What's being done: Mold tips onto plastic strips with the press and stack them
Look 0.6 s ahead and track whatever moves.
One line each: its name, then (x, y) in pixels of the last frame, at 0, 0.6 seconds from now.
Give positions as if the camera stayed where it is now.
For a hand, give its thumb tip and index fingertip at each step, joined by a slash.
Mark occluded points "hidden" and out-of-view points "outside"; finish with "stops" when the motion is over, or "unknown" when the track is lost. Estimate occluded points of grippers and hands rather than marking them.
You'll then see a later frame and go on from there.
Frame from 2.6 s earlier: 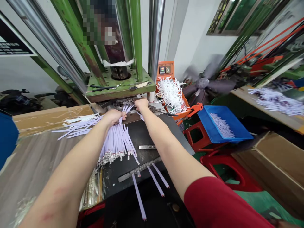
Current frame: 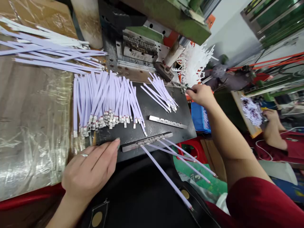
black air blow gun with long nozzle: (190, 90) (175, 61)
left hand: (114, 147)/(118, 140) (114, 157)/(117, 149)
right hand: (187, 92)/(191, 95) (180, 89)/(179, 82)

